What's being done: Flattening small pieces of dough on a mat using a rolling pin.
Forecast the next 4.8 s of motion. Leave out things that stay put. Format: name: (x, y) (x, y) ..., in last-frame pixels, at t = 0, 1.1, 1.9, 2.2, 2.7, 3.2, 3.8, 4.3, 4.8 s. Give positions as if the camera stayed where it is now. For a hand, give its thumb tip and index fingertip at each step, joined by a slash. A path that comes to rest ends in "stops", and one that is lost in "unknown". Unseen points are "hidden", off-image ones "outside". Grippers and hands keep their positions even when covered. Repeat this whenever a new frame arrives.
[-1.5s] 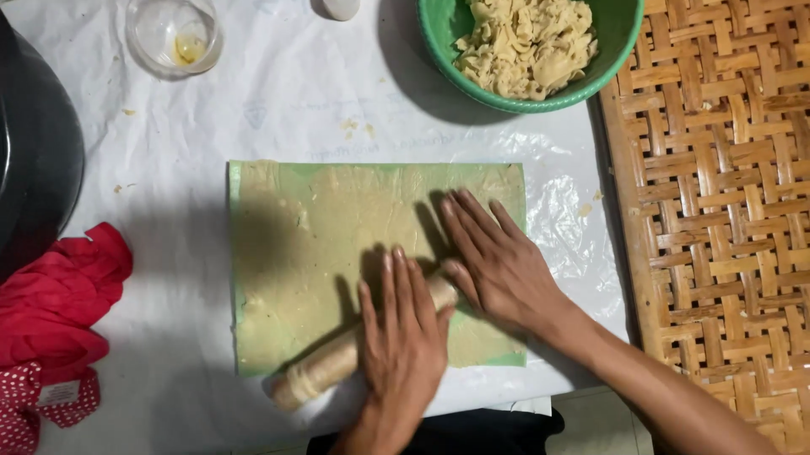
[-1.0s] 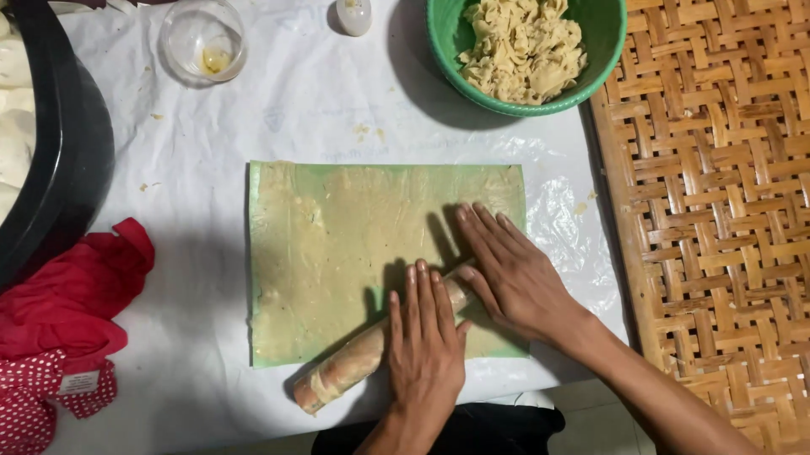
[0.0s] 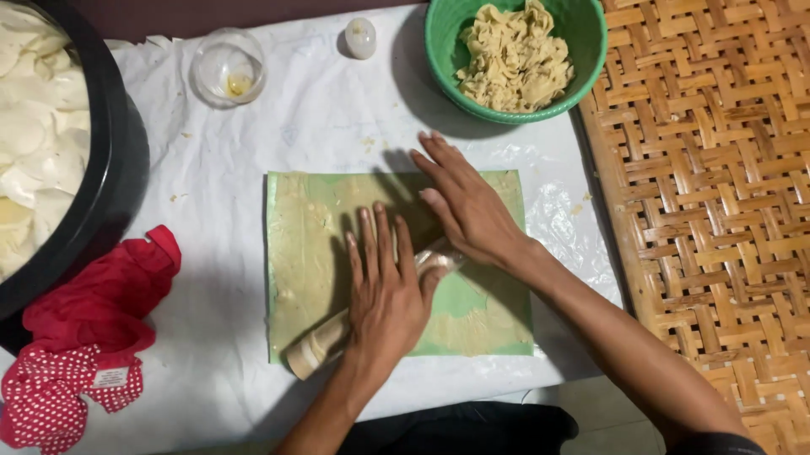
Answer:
plastic-wrapped wooden rolling pin: (377, 303) (268, 291) (298, 242) (304, 221) (291, 237) (283, 245) (272, 253) (273, 251) (284, 242)
green mat coated with dough: (405, 263) (428, 246) (409, 223) (416, 218) (410, 209) stops
small piece of dough: hidden hidden hidden hidden hidden (524, 31) (345, 186) (337, 195) (343, 200)
left hand: (444, 263)/(400, 217) (284, 288)/(255, 273) (309, 222)/(296, 226) (311, 201)/(299, 202) (313, 222)/(292, 220) (305, 221)/(281, 215) (298, 226)/(277, 229) (298, 222)/(276, 224) (307, 220)/(280, 217)
right hand: (425, 191)/(412, 151) (561, 227)/(548, 225) (467, 338)/(451, 326) (434, 334)/(400, 370) (499, 80)/(482, 72) (517, 39)/(516, 14) (359, 210)/(340, 193) (333, 233)/(329, 209) (346, 207)/(342, 194)

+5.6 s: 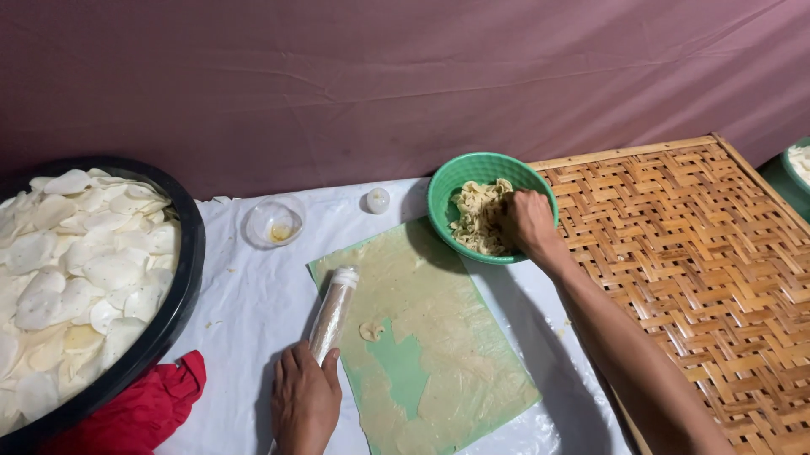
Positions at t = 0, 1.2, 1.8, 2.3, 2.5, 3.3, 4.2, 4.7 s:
plastic-wrapped wooden rolling pin: (313, 367) (300, 379) (300, 383) (319, 347) (319, 355) (316, 378) stops
small piece of dough: hidden (479, 221) (367, 322) hidden hidden hidden hidden hidden
left hand: (333, 355)/(309, 353) (330, 353)/(305, 353) (327, 355)/(305, 359) (334, 321)/(316, 308) (345, 342)/(331, 321) (346, 339)/(318, 312) (348, 340)/(316, 310) (341, 326)/(310, 297)
right hand: (513, 198)/(513, 211) (485, 222)/(484, 215) (372, 360)/(368, 324) (383, 360)/(383, 331) (389, 356)/(391, 329) (379, 318)/(373, 279) (376, 325)/(366, 283) (365, 300)/(359, 260)

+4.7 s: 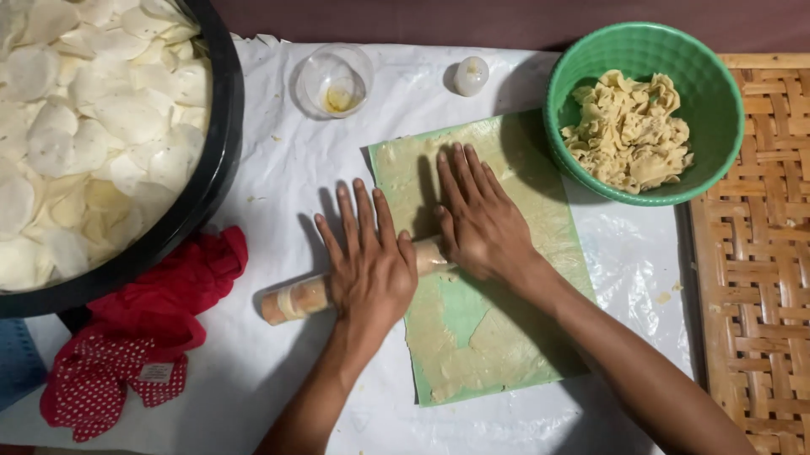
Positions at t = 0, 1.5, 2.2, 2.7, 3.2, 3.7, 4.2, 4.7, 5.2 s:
plastic-wrapped wooden rolling pin: (370, 277) (385, 277) (406, 262) (402, 261) (400, 261) (398, 262) (399, 250) (400, 251) (409, 272)
small piece of dough: hidden hidden hidden hidden (736, 107) (730, 123) (503, 280) (458, 285) hidden
left hand: (405, 232)/(375, 190) (429, 247)/(393, 210) (431, 226)/(395, 188) (431, 222)/(393, 185) (429, 221)/(389, 185) (428, 220)/(388, 186) (417, 198)/(375, 168) (418, 200)/(375, 165) (431, 235)/(398, 197)
right hand: (438, 208)/(440, 156) (453, 257)/(458, 205) (639, 121)/(632, 80) (666, 130)/(662, 122) (745, 108)/(742, 103) (728, 120)/(711, 121) (513, 288)/(511, 278) (452, 311)/(449, 293) (456, 310)/(458, 296)

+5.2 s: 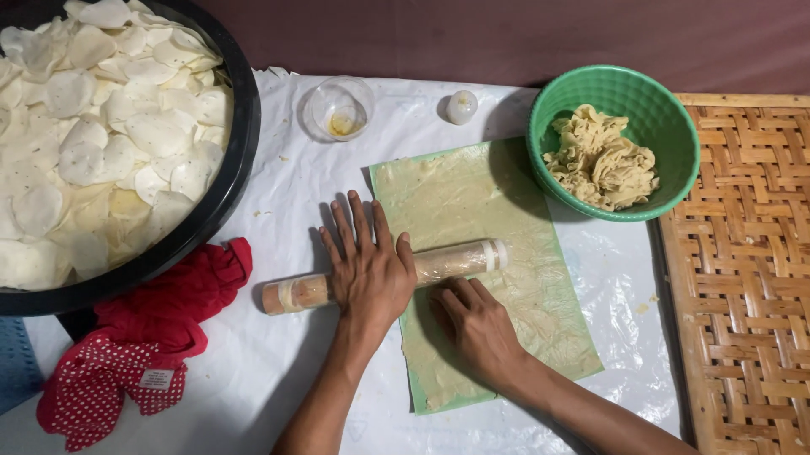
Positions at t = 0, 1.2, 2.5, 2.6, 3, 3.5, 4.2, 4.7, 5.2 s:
small piece of dough: hidden hidden hidden hidden hidden hidden (616, 218) (493, 280) (475, 295)
left hand: (405, 240)/(374, 205) (423, 264)/(388, 231) (419, 227)/(381, 191) (416, 227)/(380, 192) (412, 230)/(373, 196) (415, 229)/(376, 194) (414, 217)/(373, 186) (415, 219)/(371, 186) (417, 225)/(375, 189)
right hand: (428, 312)/(430, 298) (425, 227)/(431, 180) (617, 173)/(614, 174) (615, 166)/(613, 159) (659, 166)/(662, 172) (652, 174)/(650, 157) (597, 211)/(606, 215) (478, 288)/(471, 287) (458, 307)/(457, 294)

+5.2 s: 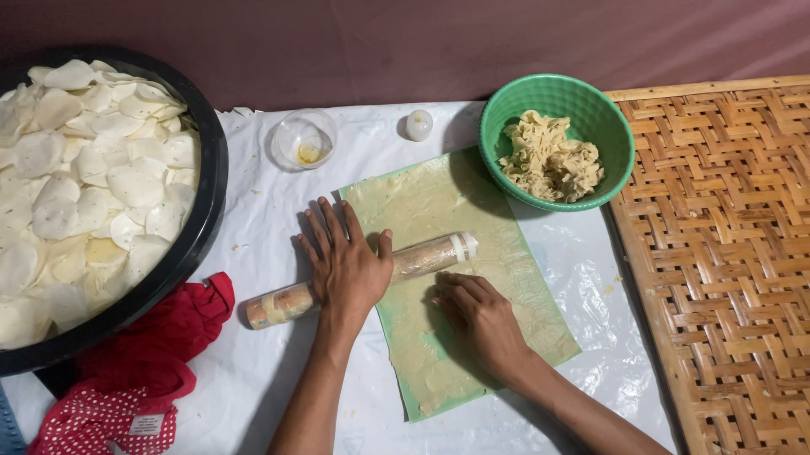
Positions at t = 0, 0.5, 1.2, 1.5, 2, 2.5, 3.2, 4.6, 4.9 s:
plastic-wrapped wooden rolling pin: (362, 279) (364, 290) (385, 259) (377, 262) (370, 278) (372, 295) (373, 280) (364, 319) (371, 345)
small piece of dough: (438, 293) (437, 289) (444, 274) (447, 292) (447, 292) (447, 292) (447, 292) hidden hidden
left hand: (387, 236)/(342, 206) (414, 295)/(398, 256) (402, 274)/(425, 243) (424, 270)/(421, 250) (416, 269)/(404, 228) (420, 290)/(404, 252) (423, 251)/(397, 213) (420, 291)/(391, 259) (421, 341)/(393, 302)
right hand: (434, 309)/(431, 297) (446, 319)/(439, 291) (452, 321)/(444, 278) (458, 220)/(463, 215) (446, 263)/(452, 220) (443, 288)/(450, 243) (428, 225)/(448, 181) (426, 260)/(435, 221) (441, 323)/(454, 271)

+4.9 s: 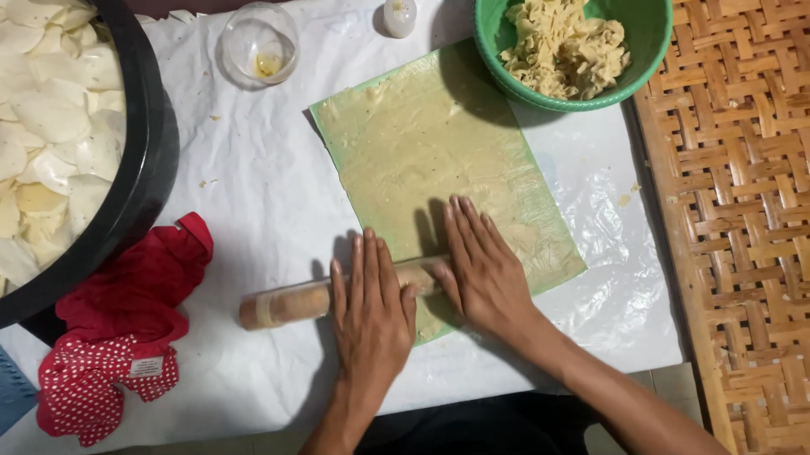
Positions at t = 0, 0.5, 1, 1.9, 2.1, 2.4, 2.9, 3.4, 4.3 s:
plastic-wrapped wooden rolling pin: (357, 291) (360, 290) (349, 269) (358, 289) (365, 331) (356, 280) (352, 279) (344, 258) (352, 269)
small piece of dough: hidden hidden hidden hidden hidden hidden hidden (626, 90) (426, 267)
left hand: (413, 284)/(381, 243) (421, 288)/(388, 250) (414, 235)/(374, 193) (407, 231)/(360, 192) (439, 314)/(399, 276) (407, 223)/(348, 181) (405, 219)/(341, 177) (383, 188)/(316, 150) (390, 209)/(330, 173)
right hand: (434, 266)/(450, 206) (433, 280)/(444, 222) (410, 220)/(415, 163) (405, 217)/(398, 158) (435, 306)/(436, 245) (578, 107)/(596, 65) (614, 89)/(618, 88) (638, 100)/(631, 93) (446, 296)/(433, 276)

